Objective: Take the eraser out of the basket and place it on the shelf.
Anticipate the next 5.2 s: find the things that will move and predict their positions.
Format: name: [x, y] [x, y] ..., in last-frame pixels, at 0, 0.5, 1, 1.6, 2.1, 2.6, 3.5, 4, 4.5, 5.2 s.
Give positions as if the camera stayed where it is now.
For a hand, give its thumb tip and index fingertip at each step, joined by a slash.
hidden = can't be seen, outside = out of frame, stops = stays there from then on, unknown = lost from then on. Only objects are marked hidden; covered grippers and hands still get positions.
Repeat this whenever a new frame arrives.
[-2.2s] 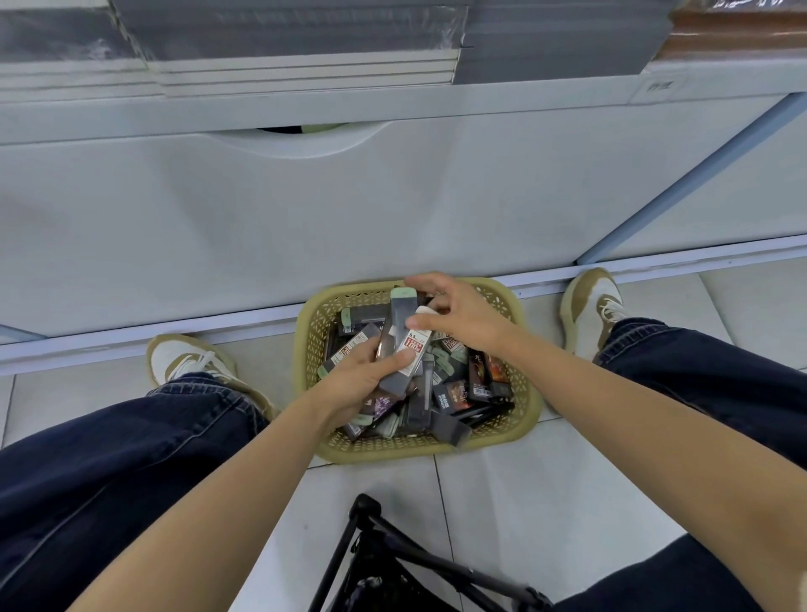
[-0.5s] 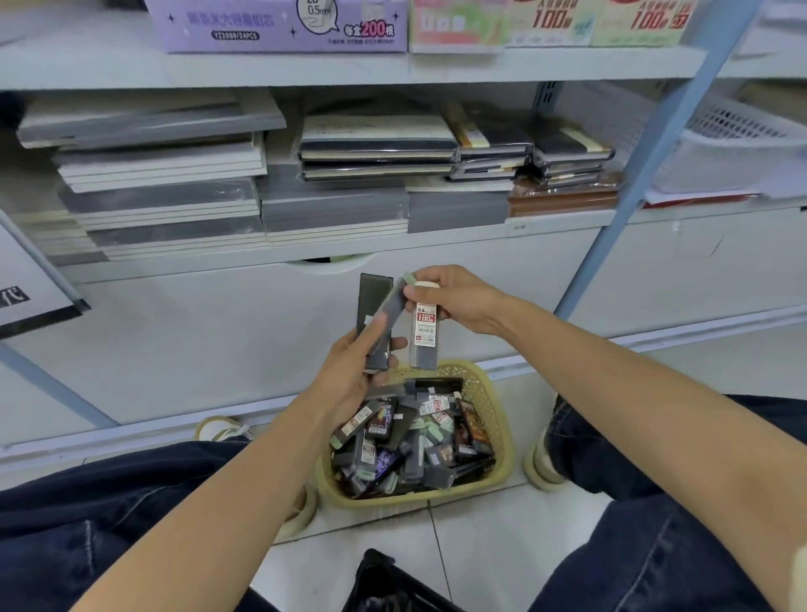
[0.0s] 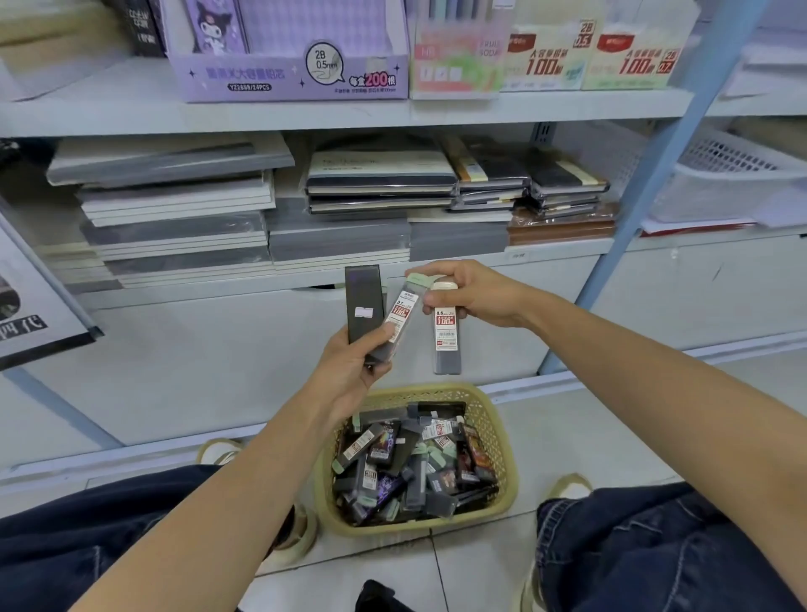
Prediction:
white-capped grey lead case: [446, 328] [444, 289] [550, 40] outside [488, 13] hidden hidden hidden hidden hidden
green-capped grey lead case: [400, 315] [404, 277] [492, 36] outside outside outside outside outside stops
black case with orange holographic front: [364, 312] [377, 258] [453, 9] outside outside outside outside outside outside outside
left hand: [395, 327]/[391, 323] [413, 279]/[400, 269] [493, 43]/[479, 28] outside outside outside outside outside outside outside
right hand: [422, 298]/[408, 282] [421, 253]/[418, 252] outside outside outside outside outside outside outside outside

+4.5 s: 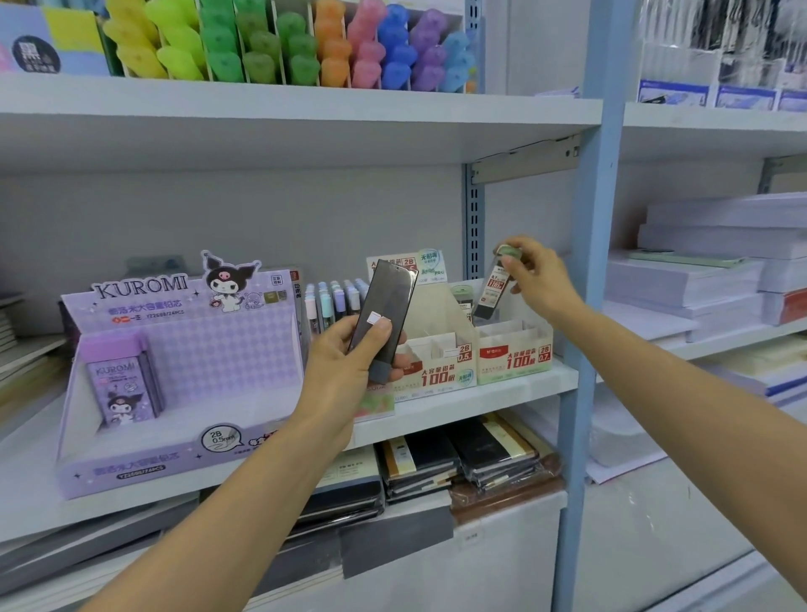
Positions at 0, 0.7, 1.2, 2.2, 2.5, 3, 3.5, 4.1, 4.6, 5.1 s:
green-capped grey lead case: [496, 283] [485, 299] [484, 302] stops
black case with orange holographic front: [382, 321] [379, 326] [376, 333] [226, 317] [192, 340] [197, 360] [179, 372] hidden hidden hidden
left hand: [384, 318]/[389, 314] [381, 325]/[386, 318] [377, 333]/[375, 321] [155, 458]/[153, 417] [152, 518]/[146, 452] [145, 509]/[154, 445] [140, 514]/[142, 442] outside outside outside
right hand: [504, 255]/[497, 246] [489, 280]/[481, 270] [388, 290]/[369, 265] [208, 280]/[211, 268] [185, 318]/[186, 305] [171, 337]/[169, 324] [169, 364]/[164, 333] outside outside outside

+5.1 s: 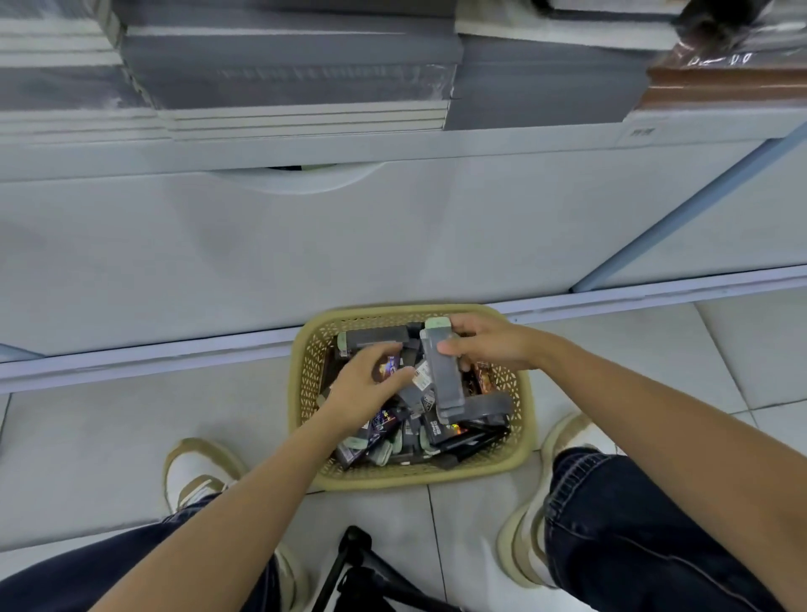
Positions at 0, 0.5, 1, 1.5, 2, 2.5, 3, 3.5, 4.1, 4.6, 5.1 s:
green-capped grey lead case: [443, 363] [410, 350] [405, 349] [448, 268] hidden hidden hidden hidden hidden hidden hidden
green-capped grey lead case: hidden [388, 341] [374, 334] [403, 272] hidden hidden hidden hidden hidden hidden hidden
left hand: [413, 366]/[404, 344] [408, 341]/[418, 356] [403, 342]/[410, 339] [406, 250]/[431, 280] unknown
right hand: [437, 348]/[433, 348] [408, 325]/[406, 313] [410, 318]/[405, 292] [466, 232]/[451, 222] unknown

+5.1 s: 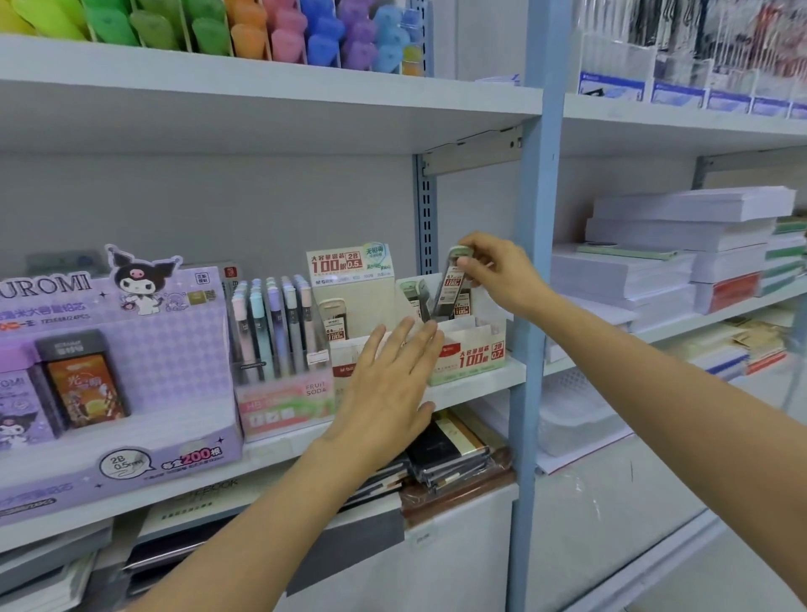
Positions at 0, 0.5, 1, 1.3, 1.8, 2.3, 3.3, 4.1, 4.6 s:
green-capped grey lead case: [450, 283] [432, 288] [438, 278] [449, 268] [460, 268] [443, 284] hidden hidden hidden
left hand: [438, 389]/[442, 316] [433, 387]/[442, 324] [430, 390]/[440, 328] [430, 391]/[440, 328] [430, 393]/[439, 332] [430, 393]/[438, 333] outside outside outside
right hand: [459, 261]/[454, 259] [430, 268]/[422, 265] [447, 254]/[439, 251] [461, 245]/[454, 242] [464, 241]/[459, 237] [450, 259]/[443, 258] outside outside outside

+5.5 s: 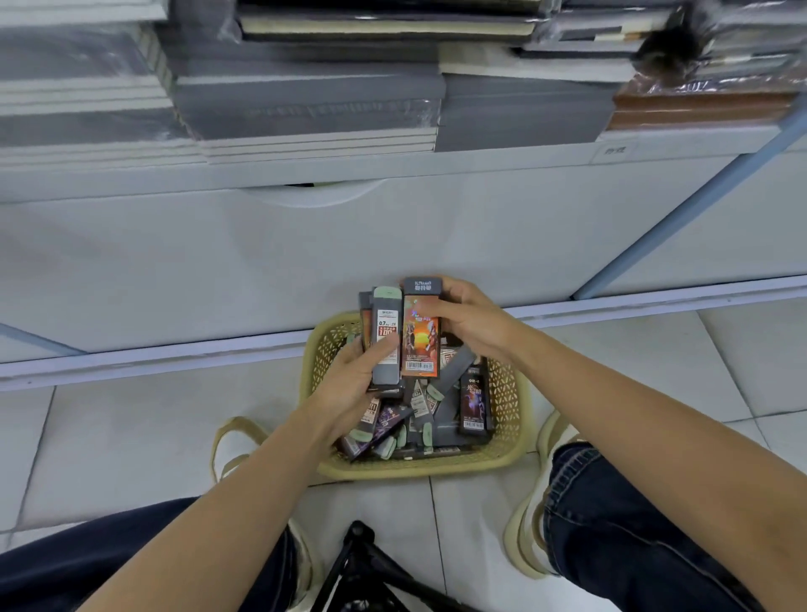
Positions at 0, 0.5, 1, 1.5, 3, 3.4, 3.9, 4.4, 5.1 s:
black case with orange holographic front: [421, 327] [406, 215] hidden hidden hidden hidden hidden hidden hidden
dark illustrated lead case: [367, 318] [262, 164] hidden hidden hidden hidden hidden hidden hidden
green-capped grey lead case: [386, 337] [309, 197] hidden hidden hidden hidden hidden hidden hidden
left hand: [398, 336]/[408, 328] [327, 214]/[311, 191] unknown
right hand: [416, 309]/[405, 295] [365, 138]/[350, 132] unknown

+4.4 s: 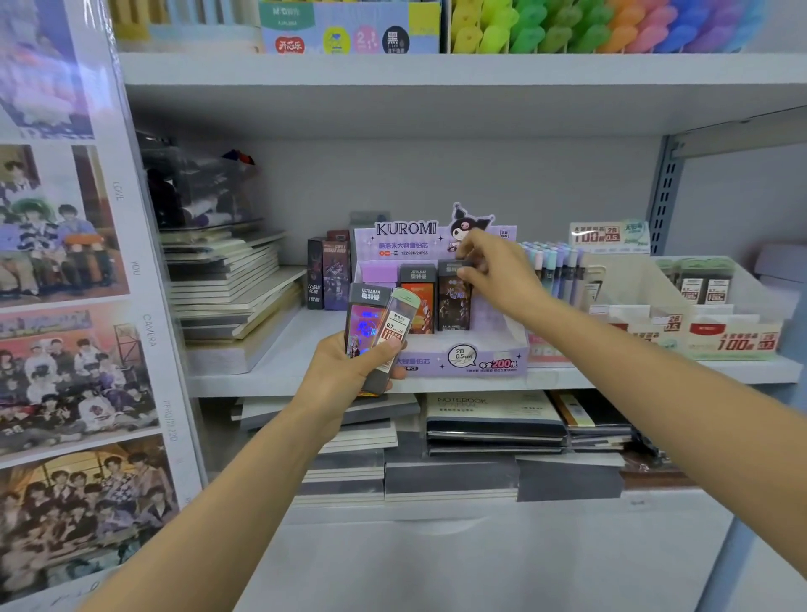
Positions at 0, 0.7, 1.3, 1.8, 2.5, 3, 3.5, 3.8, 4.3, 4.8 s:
green-capped grey lead case: [392, 334] [534, 270] [711, 262] [689, 286] [689, 286] [689, 286] [689, 286] [689, 286] hidden hidden
black case with orange holographic front: [366, 328] [474, 322] [620, 310] [604, 319] [495, 267] [464, 296] [457, 301] [463, 314] hidden hidden
left hand: [399, 337]/[397, 333] [490, 311]/[504, 320] [640, 308]/[632, 297] [623, 318]/[617, 303] [439, 368]/[432, 342] [433, 385]/[428, 351] [433, 384]/[430, 347] [423, 493]/[429, 468] outside outside
right hand: [459, 271]/[458, 256] [552, 233]/[537, 233] [732, 237]/[722, 233] [697, 249]/[687, 232] [511, 231]/[505, 225] [463, 261]/[457, 254] [449, 280]/[447, 254] [449, 424]/[438, 425] outside outside

